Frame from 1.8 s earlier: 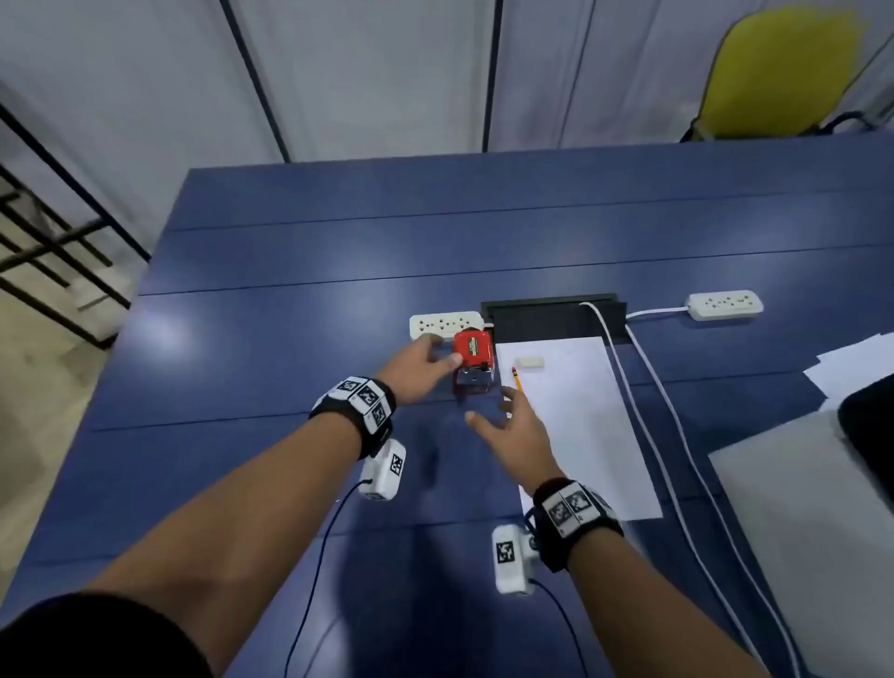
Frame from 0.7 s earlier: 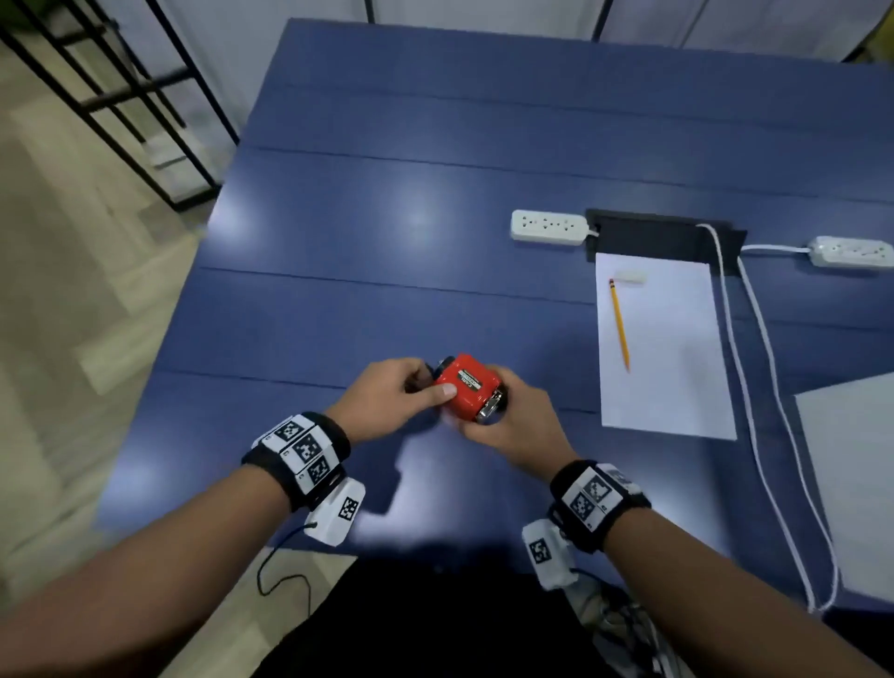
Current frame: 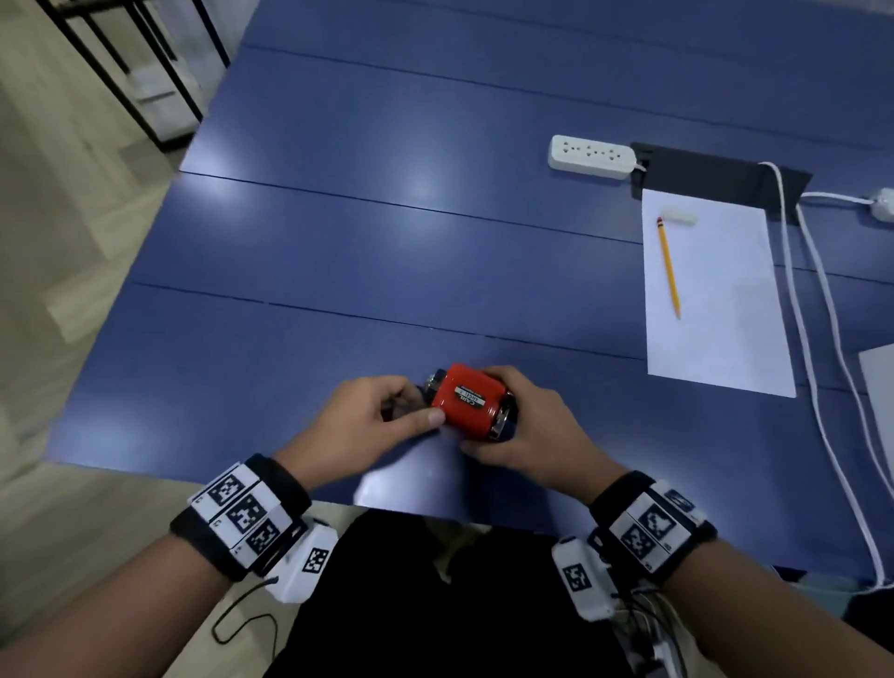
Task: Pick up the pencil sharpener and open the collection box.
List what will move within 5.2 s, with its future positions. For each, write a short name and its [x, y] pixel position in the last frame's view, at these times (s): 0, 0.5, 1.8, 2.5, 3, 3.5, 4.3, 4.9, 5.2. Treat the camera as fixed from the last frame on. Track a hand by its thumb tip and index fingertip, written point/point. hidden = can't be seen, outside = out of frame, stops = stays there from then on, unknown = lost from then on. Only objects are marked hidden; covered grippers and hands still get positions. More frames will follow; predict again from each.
red pencil sharpener: [471, 404] [472, 404] [455, 416] [458, 413] [460, 426] [465, 424] stops
left hand: [443, 415]/[419, 417] [450, 432]/[434, 420] [438, 465]/[440, 424] [434, 447]/[433, 437] [454, 449]/[446, 364] [431, 428]/[486, 380] [421, 431]/[489, 388] stops
right hand: [466, 446]/[474, 380] [466, 450]/[476, 388] [457, 437]/[462, 350] [456, 434]/[459, 358] [462, 450]/[482, 348] [468, 464]/[503, 394] [453, 456]/[498, 432] [459, 465]/[504, 442] [452, 466]/[505, 417]

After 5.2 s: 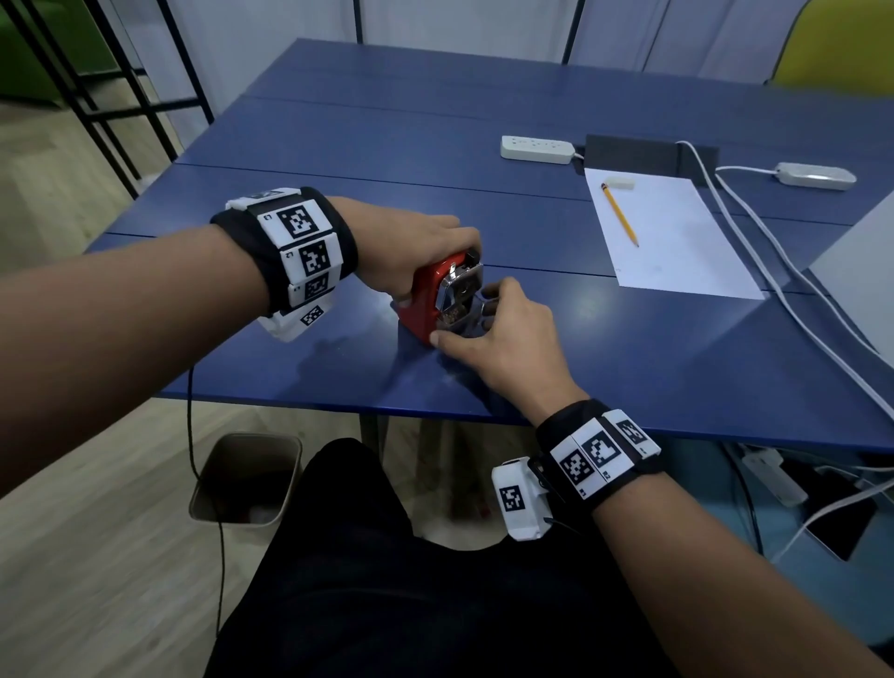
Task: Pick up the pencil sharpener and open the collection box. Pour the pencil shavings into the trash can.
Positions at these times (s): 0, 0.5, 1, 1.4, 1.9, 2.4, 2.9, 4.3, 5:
red pencil sharpener: [443, 296] [441, 295] [442, 294] [442, 295] [445, 296] [441, 288] [436, 280] stops
clear plastic collection box: [461, 323] [461, 322] [462, 322] [467, 325] [493, 343] [497, 356] [469, 366] [154, 465] [184, 461]
left hand: [394, 306]/[461, 264] [393, 307]/[461, 265] [396, 310]/[462, 265] [393, 308]/[461, 265] [410, 334]/[469, 261] [430, 309]/[475, 255] [428, 378]/[408, 250] [153, 513]/[136, 435] [169, 491]/[171, 441]
right hand: [428, 336]/[481, 299] [435, 331]/[479, 312] [428, 336]/[475, 304] [441, 331]/[479, 308] [480, 356]/[519, 319] [490, 375]/[517, 320] [469, 392]/[484, 323] [168, 454]/[183, 442] [203, 453]/[203, 464]

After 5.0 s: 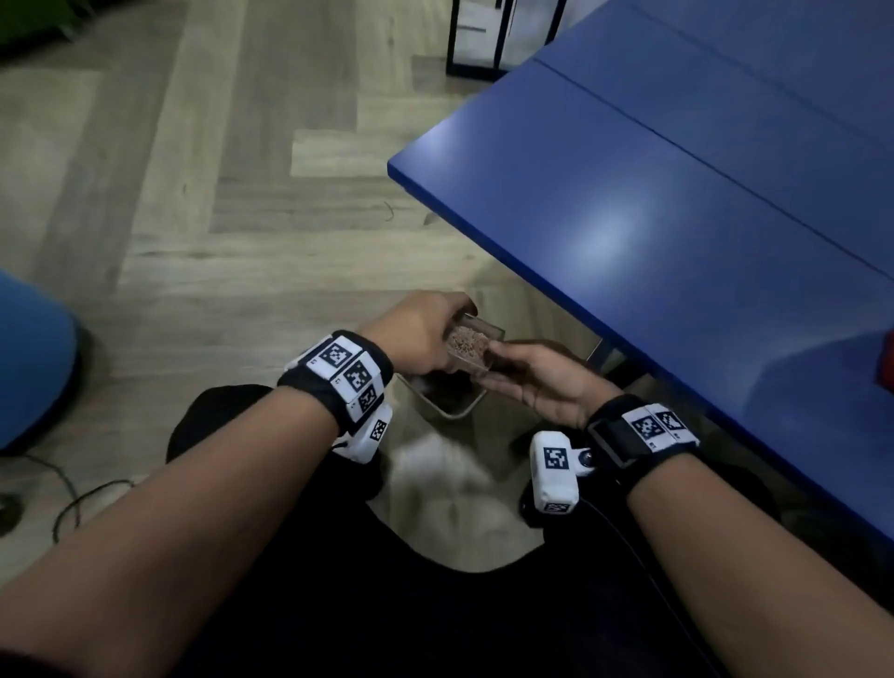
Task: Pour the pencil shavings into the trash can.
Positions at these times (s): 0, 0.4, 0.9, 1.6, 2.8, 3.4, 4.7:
clear plastic collection box: [471, 345] [476, 353] [459, 362] [455, 354] [453, 359] [457, 351] [535, 434]
left hand: [455, 370]/[469, 318] [442, 316]/[438, 295] [415, 279]/[421, 270] [409, 272]/[418, 261] [412, 273]/[423, 265] [417, 276]/[425, 270] [511, 476]/[527, 405]
right hand: [491, 349]/[476, 354] [482, 359]/[490, 359] [458, 373]/[474, 360] [453, 371]/[468, 356] [463, 377]/[466, 360] [462, 371]/[467, 350] [546, 489]/[565, 385]

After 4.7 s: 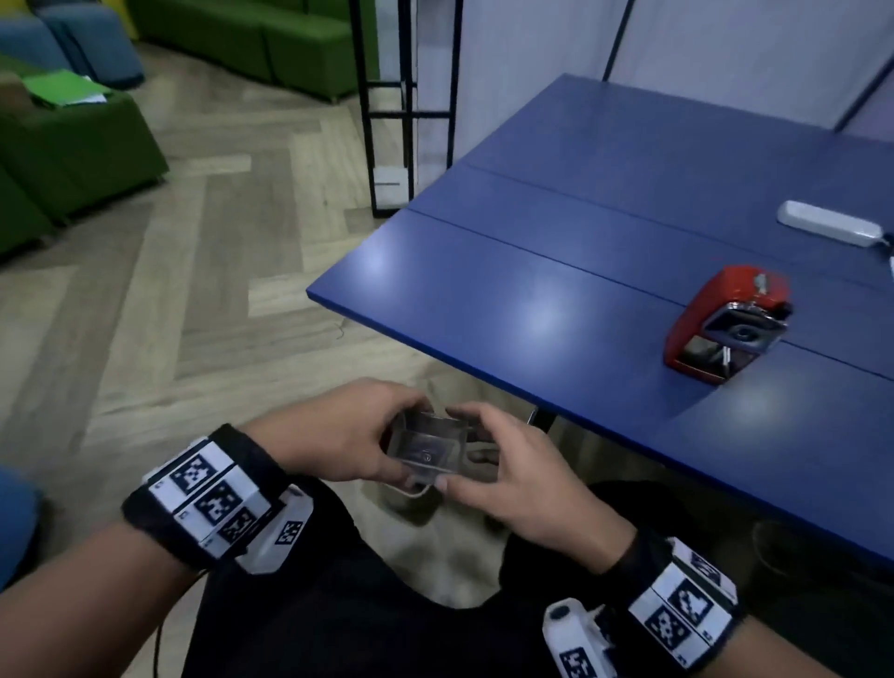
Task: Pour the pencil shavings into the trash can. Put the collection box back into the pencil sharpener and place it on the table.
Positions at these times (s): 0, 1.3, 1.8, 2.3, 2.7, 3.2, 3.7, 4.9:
red pencil sharpener: [726, 324] [779, 350] [791, 358] [792, 356] [794, 356] [775, 361] [767, 364] [768, 365]
clear plastic collection box: [427, 447] [821, 437] [807, 419] [791, 411] [790, 412] [794, 419] [780, 411] [761, 398]
left hand: [416, 483]/[424, 432] [816, 378]/[784, 304] [844, 384]/[788, 313] [840, 383]/[789, 310] [845, 385]/[788, 314] [744, 375]/[837, 290] [721, 375]/[792, 331] [710, 372]/[796, 335]
right hand: [435, 481]/[440, 407] [803, 470]/[853, 451] [784, 442]/[838, 431] [761, 417]/[816, 412] [753, 416]/[809, 412] [777, 441]/[844, 380] [760, 434]/[811, 391] [769, 411]/[796, 387]

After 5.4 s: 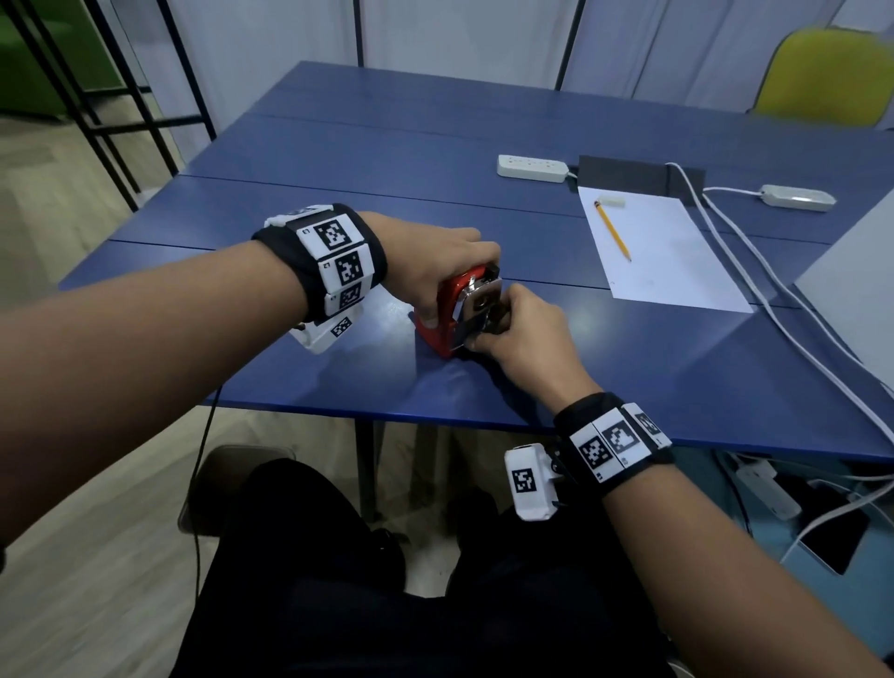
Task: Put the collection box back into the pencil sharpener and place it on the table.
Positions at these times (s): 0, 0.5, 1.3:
left hand: [419, 330]/[478, 280] [467, 343]/[424, 264] [402, 303]/[432, 244]
right hand: [467, 343]/[497, 324] [475, 334]/[490, 289] [423, 335]/[496, 281]

